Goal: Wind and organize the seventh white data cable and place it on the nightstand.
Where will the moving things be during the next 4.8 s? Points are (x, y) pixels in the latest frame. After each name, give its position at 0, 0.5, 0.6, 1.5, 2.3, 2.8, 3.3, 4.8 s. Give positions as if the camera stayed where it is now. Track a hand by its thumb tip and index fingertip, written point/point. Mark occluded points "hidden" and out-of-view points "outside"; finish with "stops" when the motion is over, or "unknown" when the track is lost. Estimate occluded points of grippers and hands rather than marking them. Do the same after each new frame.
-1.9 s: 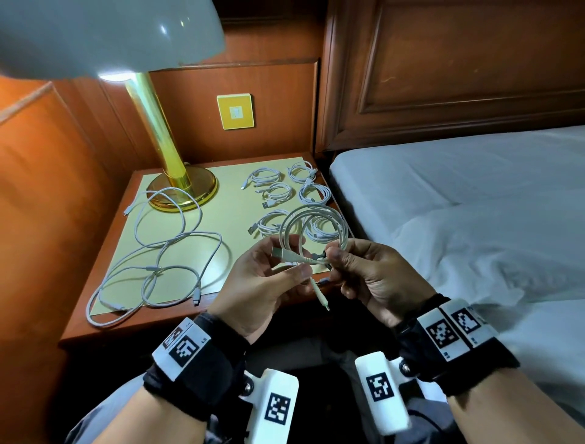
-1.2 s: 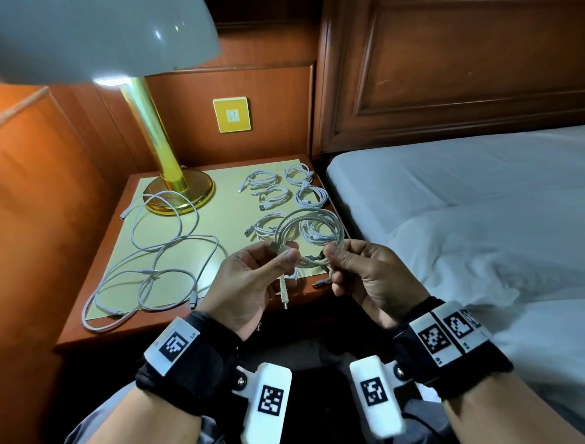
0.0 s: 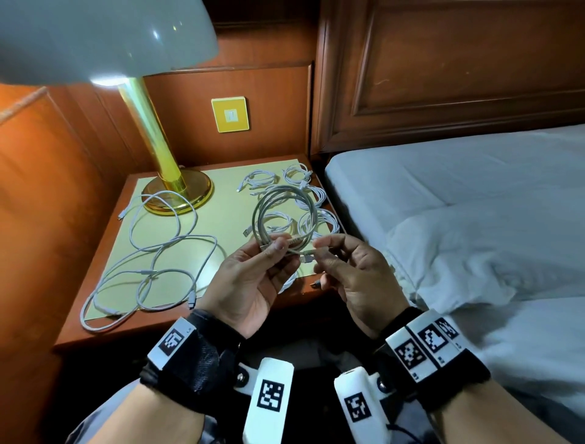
off-white data cable: (285, 220) (310, 231) (305, 228) (301, 239) (309, 238) (312, 236) (304, 239) (308, 233)
left hand: (282, 243)/(289, 235) (302, 255)/(306, 250) (299, 252)/(302, 248) (303, 250)/(307, 253) (311, 264)/(310, 251) (312, 261)/(312, 249) (314, 262)/(312, 239) (303, 250)/(286, 226)
right hand: (314, 253)/(315, 244) (322, 259)/(318, 242) (319, 259)/(316, 240) (322, 244)/(312, 245) (326, 244)/(318, 246) (334, 239)/(322, 245) (332, 235)/(320, 238) (334, 239)/(329, 237)

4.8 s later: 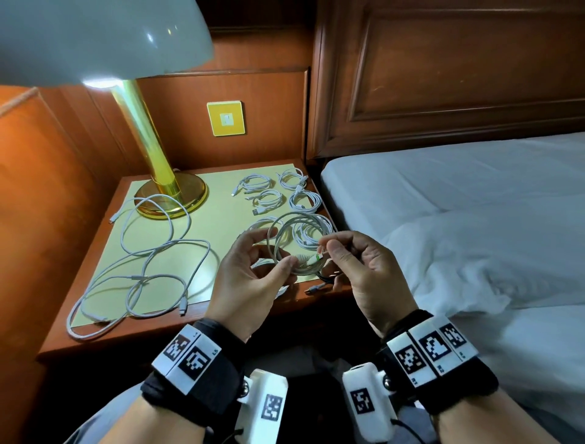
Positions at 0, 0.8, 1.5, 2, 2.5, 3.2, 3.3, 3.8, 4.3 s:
off-white data cable: (300, 243) (245, 267) (217, 276) (215, 274) stops
grey-white data cable: (150, 277) (150, 277) (164, 251) (96, 245) (71, 256) (103, 263) (106, 261) (118, 246) (138, 244)
left hand: (297, 257)/(279, 233) (191, 274)/(185, 265) (138, 243)/(139, 249) (27, 245)/(33, 239) outside outside outside (20, 269)/(34, 267) (66, 287)/(75, 281)
right hand: (328, 246)/(322, 244) (244, 272)/(250, 272) (221, 272)/(228, 264) (155, 279)/(166, 264) (108, 290)/(128, 262) (102, 256)/(117, 245) (107, 248)/(111, 252) (103, 203)/(81, 202) (115, 190)/(96, 170)

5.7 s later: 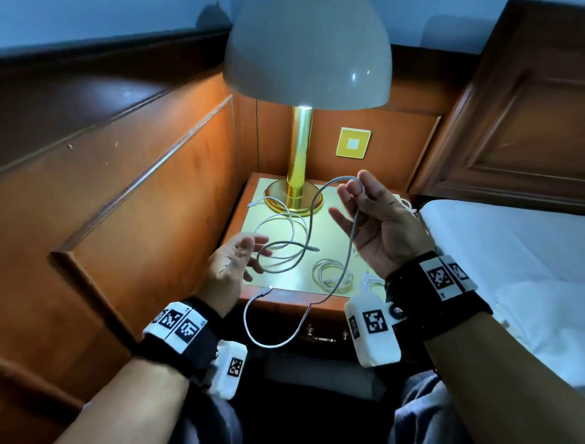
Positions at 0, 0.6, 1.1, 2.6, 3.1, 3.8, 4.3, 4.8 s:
grey-white data cable: (315, 243) (458, 313) (466, 358) (458, 318) (451, 307) (453, 303) (460, 314) (506, 276)
left hand: (257, 239)/(268, 242) (337, 294)/(347, 294) (465, 322)/(476, 324) (450, 291)/(447, 307) (438, 275)/(439, 296) (439, 273)/(449, 277) (458, 287)/(451, 292) (435, 314)/(448, 315)
right hand: (356, 199)/(359, 175) (519, 312)/(504, 294) (473, 345)/(465, 347) (475, 307)/(465, 305) (470, 300)/(463, 301) (461, 306)/(450, 298) (476, 290)/(475, 308) (544, 275)/(529, 286)

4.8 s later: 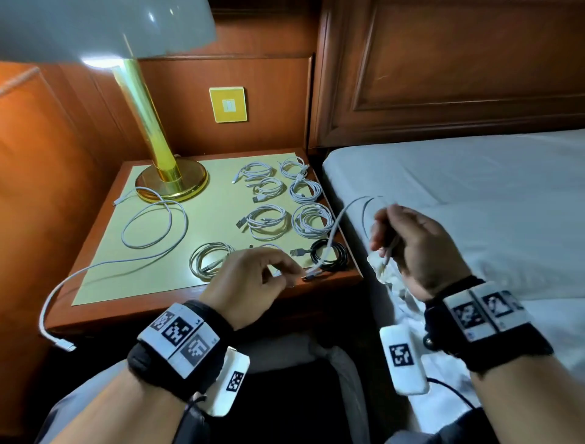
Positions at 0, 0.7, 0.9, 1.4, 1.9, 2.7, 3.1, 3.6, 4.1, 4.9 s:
grey-white data cable: (352, 220) (320, 267) (315, 267) (324, 259) (354, 237) (318, 271) (321, 271) (316, 261) (319, 258) (326, 249)
left hand: (295, 279)/(303, 277) (315, 260)/(313, 243) (303, 254)/(312, 247) (297, 253)/(307, 240) (300, 288)/(318, 282) (316, 269)/(312, 250) (294, 253)/(307, 247) (293, 247)/(296, 249) (309, 261)/(307, 250) (309, 269)/(304, 264)
right hand: (388, 209)/(374, 225) (337, 228)/(343, 258) (334, 233)/(330, 259) (352, 221)/(354, 244) (377, 212)/(364, 231) (333, 232)/(344, 261) (335, 228)/(343, 259) (335, 226)/(339, 255) (337, 230)/(330, 256) (346, 221)/(343, 244)

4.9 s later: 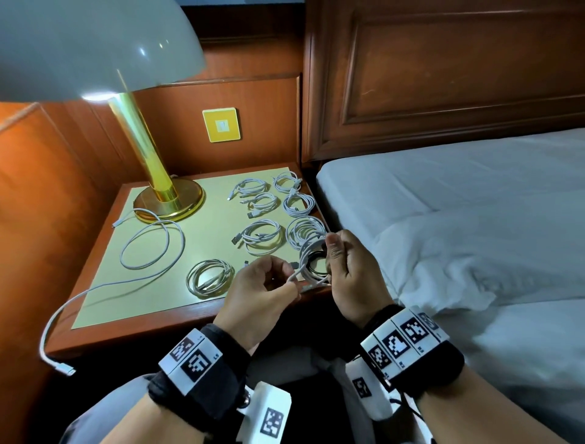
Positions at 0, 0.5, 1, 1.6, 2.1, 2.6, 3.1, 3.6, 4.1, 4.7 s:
grey-white data cable: (314, 263) (317, 262) (321, 252) (311, 253) (302, 253) (301, 253) (308, 257) (306, 257) (287, 259) (209, 239)
left hand: (299, 283)/(294, 278) (292, 265)/(305, 263) (305, 278)/(309, 283) (286, 264)/(295, 259) (287, 257)/(297, 251) (283, 258)/(294, 246) (291, 261)/(295, 245) (285, 261)/(293, 248) (273, 270)/(283, 259) (192, 247)/(201, 230)
right hand: (332, 235)/(331, 257) (339, 227)/(339, 257) (351, 221)/(348, 249) (339, 233)/(331, 266) (321, 243)/(312, 259) (316, 239)/(312, 254) (325, 242)/(315, 252) (305, 264)/(317, 249) (300, 267)/(312, 254) (231, 231)/(235, 219)

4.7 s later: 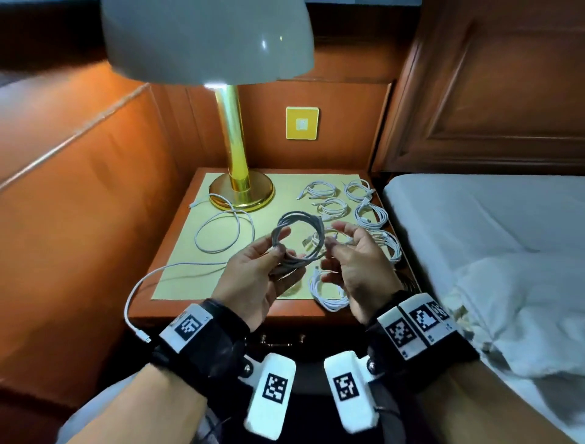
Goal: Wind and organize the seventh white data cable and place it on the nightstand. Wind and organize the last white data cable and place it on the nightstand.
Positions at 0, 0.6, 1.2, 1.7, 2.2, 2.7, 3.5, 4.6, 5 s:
grey-white data cable: (298, 240) (270, 224) (284, 207) (269, 213) (240, 214) (257, 216) (266, 239) (271, 238) (271, 238)
white data cable: (221, 234) (221, 234) (221, 234) (221, 234) (221, 234) (221, 234) (205, 244) (160, 236) (267, 277)
left hand: (282, 246)/(292, 230) (253, 228)/(261, 220) (236, 246)/(230, 235) (224, 248)/(217, 232) (226, 220)/(232, 206) (234, 236)/(232, 210) (210, 269)/(205, 266) (169, 252)/(153, 262) (199, 346)/(173, 374)
right hand: (321, 236)/(326, 225) (278, 227)/(279, 228) (288, 204)/(299, 203) (278, 214)/(278, 213) (260, 217)/(255, 206) (270, 229)/(266, 222) (274, 251)/(271, 243) (178, 343)/(181, 340) (336, 346)/(330, 370)

